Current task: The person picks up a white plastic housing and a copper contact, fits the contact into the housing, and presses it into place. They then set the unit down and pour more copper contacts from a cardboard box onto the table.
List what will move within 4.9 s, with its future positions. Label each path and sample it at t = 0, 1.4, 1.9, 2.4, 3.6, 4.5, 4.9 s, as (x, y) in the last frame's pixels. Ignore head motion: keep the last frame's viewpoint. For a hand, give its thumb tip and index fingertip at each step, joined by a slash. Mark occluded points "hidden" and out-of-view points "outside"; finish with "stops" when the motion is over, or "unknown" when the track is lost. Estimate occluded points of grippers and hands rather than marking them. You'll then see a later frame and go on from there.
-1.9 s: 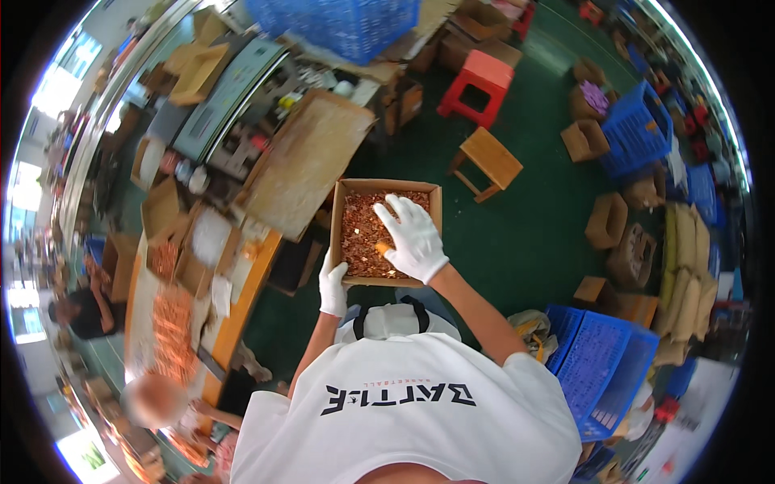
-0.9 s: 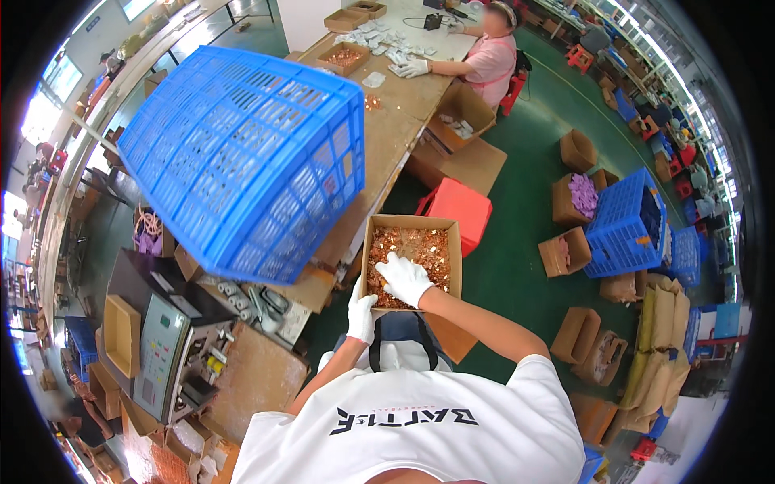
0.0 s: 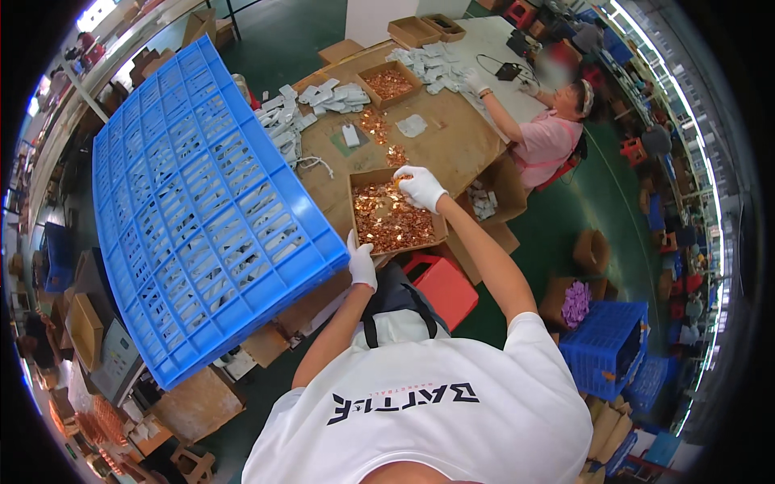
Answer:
large shallow cardboard box: (396, 211) (361, 76) (373, 66) (379, 65) (383, 60) (357, 140) (360, 164)
batch of copper contacts: (392, 218) (358, 88) (372, 80) (388, 89) stops
left hand: (367, 245)/(353, 227) (345, 98)/(332, 78) (357, 91)/(351, 66) (364, 92)/(363, 72) (369, 85)/(369, 65) (364, 181)/(334, 172) (374, 207)/(341, 203)
right hand: (398, 184)/(391, 181) (411, 149)/(399, 139) (416, 154)/(406, 143) (419, 153)/(406, 141) (424, 130)/(412, 131) (409, 140)/(395, 130) (406, 132)/(397, 122)

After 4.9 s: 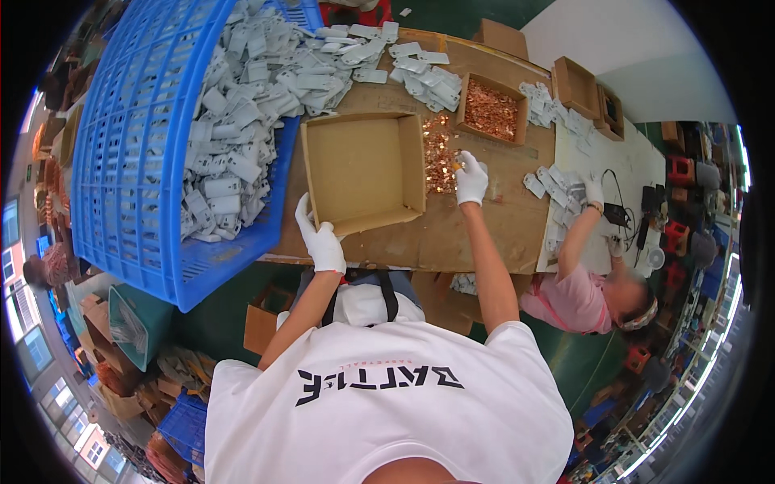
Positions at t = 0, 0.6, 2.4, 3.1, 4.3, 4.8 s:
large shallow cardboard box: (363, 172) (264, 318) (39, 261) (37, 215) (40, 223) hidden
left hand: (332, 226)/(309, 195) (289, 298)/(287, 276) (72, 250)/(72, 243) (65, 206)/(69, 207) (86, 225)/(86, 225) (122, 254)/(129, 255)
right hand: (461, 170)/(463, 153) (432, 173)/(421, 165) (155, 262)/(154, 266) (116, 252)/(116, 256) (150, 321)/(152, 321) (175, 344)/(175, 344)

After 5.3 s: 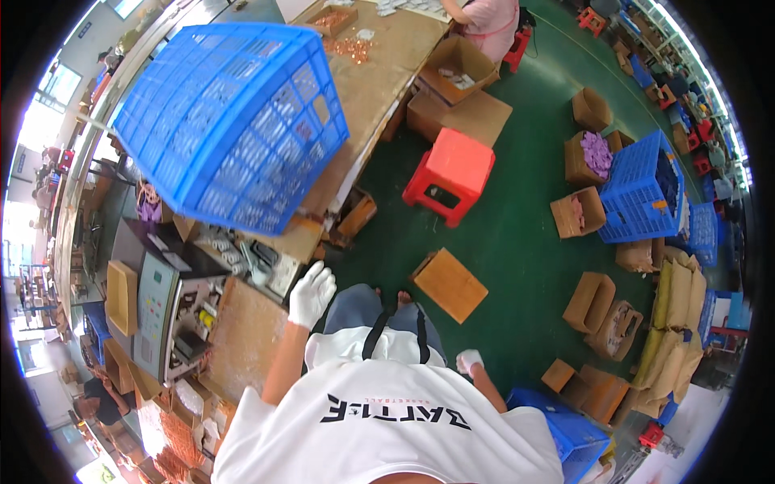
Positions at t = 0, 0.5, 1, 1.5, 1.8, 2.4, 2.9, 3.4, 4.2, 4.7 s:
red plastic stool: (451, 174) (451, 174) (451, 174) (451, 174) (451, 174) (442, 166) (433, 159) (424, 130) hidden hidden
bunch of white plastic housings: hidden hidden hidden hidden hidden hidden (248, 210) (243, 182) (292, 134) (302, 127)
left hand: (311, 272)/(323, 261) (381, 180)/(386, 176) (398, 144)/(391, 127) (409, 150)/(395, 131) (437, 145)/(438, 146) (444, 156)/(438, 160) (437, 158)/(435, 165) (267, 116)/(245, 117) (326, 111)/(320, 105) (276, 126)/(266, 137)
right hand: (456, 357)/(457, 363) (454, 165)/(453, 168) (420, 70)/(420, 64) (418, 71)/(417, 64) (421, 72)/(416, 66) (425, 64)/(416, 61) (420, 54)/(412, 50) (406, 52)/(401, 49) stops

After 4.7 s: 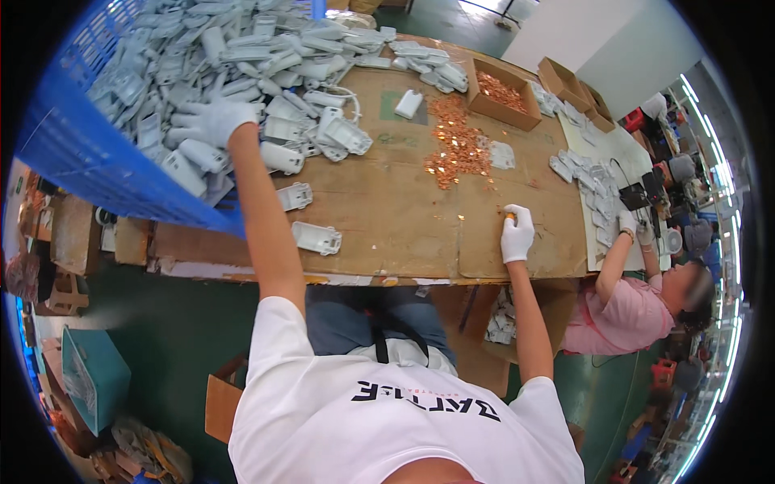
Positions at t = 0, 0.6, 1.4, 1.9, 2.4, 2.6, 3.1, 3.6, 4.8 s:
white plastic housing: (348, 134) (348, 134) (376, 138) (442, 182) (466, 216) (458, 233) (426, 246) (425, 219) hidden
white plastic housing: (316, 238) (316, 238) (316, 238) (316, 238) (316, 238) (316, 238) (316, 238) (316, 238) (404, 217)
small copper contact: hidden hidden hidden (457, 175) (473, 204) (468, 222) (432, 234) hidden hidden
left hand: (231, 100)/(212, 100) (294, 123)/(285, 122) (372, 144)/(377, 128) (440, 185)/(439, 177) (473, 221)/(474, 201) (463, 237)/(462, 218) (426, 232)/(426, 226) (437, 220)/(436, 208) (388, 209)/(416, 198)
right hand: (509, 217)/(508, 209) (461, 198)/(457, 188) (457, 197)/(457, 190) (459, 186)/(463, 177) (475, 209)/(477, 199) (470, 227)/(469, 220) (439, 243)/(436, 229) (430, 240)/(458, 201) (478, 195)/(479, 190)

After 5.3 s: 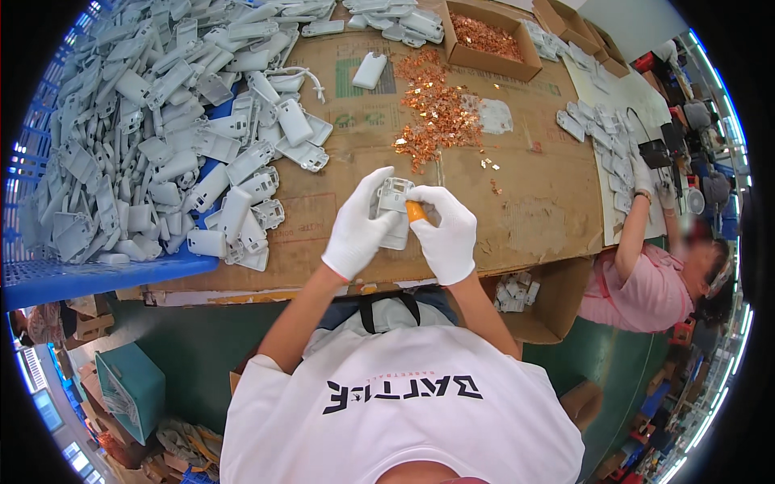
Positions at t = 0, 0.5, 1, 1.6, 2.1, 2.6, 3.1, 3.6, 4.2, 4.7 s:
white plastic housing: (394, 212) (398, 218) (407, 229) (404, 215) (411, 218) (412, 222) (414, 233) (405, 239) (413, 238) (413, 243)
small copper contact: (406, 198) (396, 208) (408, 216) (411, 212) (414, 204) (416, 209) (412, 221) (404, 229) hidden hidden
left hand: (391, 208)/(388, 172) (397, 217)/(394, 189) (403, 222)/(406, 206) (404, 204)/(401, 195) (409, 209)/(403, 204) (414, 223)/(412, 197) (418, 241)/(414, 209) (409, 249)/(406, 219) (414, 251)/(412, 212) (412, 253)/(412, 217)
right hand: (415, 216)/(417, 197) (407, 209)/(410, 193) (416, 218)/(415, 207) (417, 228)/(423, 193) (424, 234)/(423, 208) (425, 236)/(423, 212) (428, 250)/(421, 222) (416, 258)/(412, 229) (419, 259)/(417, 228) (423, 259)/(413, 235)

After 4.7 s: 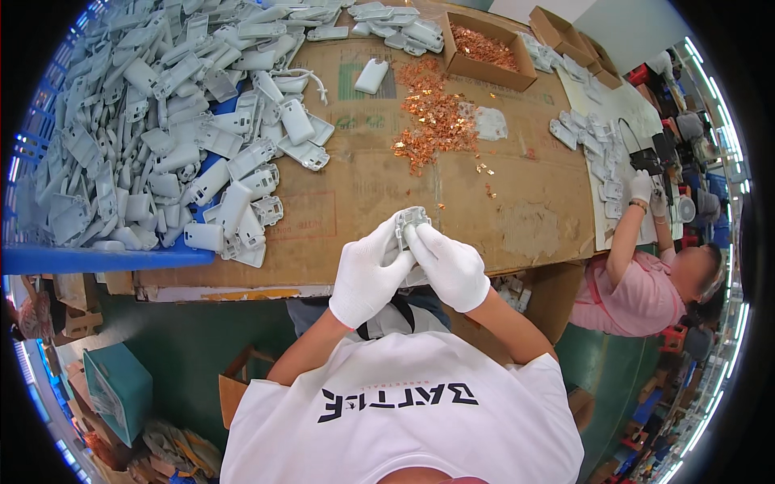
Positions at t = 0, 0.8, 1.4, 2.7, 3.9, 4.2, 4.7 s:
white plastic housing: (411, 240) (412, 235) (428, 238) (435, 208) (377, 194) (404, 201) (415, 208)
small copper contact: hidden hidden hidden hidden (487, 176) (478, 167) (413, 196)
left hand: (409, 250)/(409, 215) (416, 245)/(414, 214) (431, 252)/(427, 215) (436, 223)/(427, 188) (375, 192)/(379, 168) (398, 200)/(404, 160) (409, 208)/(414, 180)
right hand: (419, 258)/(410, 233) (418, 259)/(415, 228) (433, 262)/(429, 231) (431, 241)/(438, 198) (494, 178)/(491, 172) (486, 172)/(483, 165) (415, 195)/(419, 182)

